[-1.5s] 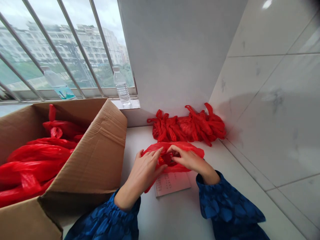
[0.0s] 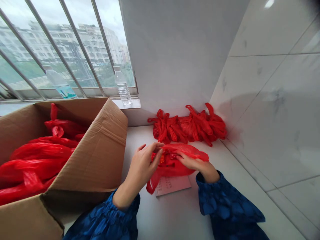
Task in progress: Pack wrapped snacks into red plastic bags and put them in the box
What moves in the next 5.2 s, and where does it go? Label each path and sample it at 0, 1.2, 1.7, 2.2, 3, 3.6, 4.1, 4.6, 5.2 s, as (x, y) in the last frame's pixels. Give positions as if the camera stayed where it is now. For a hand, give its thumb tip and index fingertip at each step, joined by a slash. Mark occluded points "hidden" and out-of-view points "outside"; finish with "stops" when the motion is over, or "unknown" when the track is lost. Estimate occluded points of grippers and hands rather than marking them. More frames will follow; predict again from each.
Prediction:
red 520 snack packet: hidden hidden (168, 151) (166, 150) (166, 147) (166, 149) (163, 146) (170, 158) (167, 150)
left hand: (161, 150)/(164, 147) (157, 157)/(164, 151) (164, 156)/(166, 152) (161, 151)/(166, 143) (157, 148)/(164, 140) (159, 148)/(161, 151) (161, 148)/(160, 150) (163, 149)/(164, 144) (163, 148)/(164, 142)

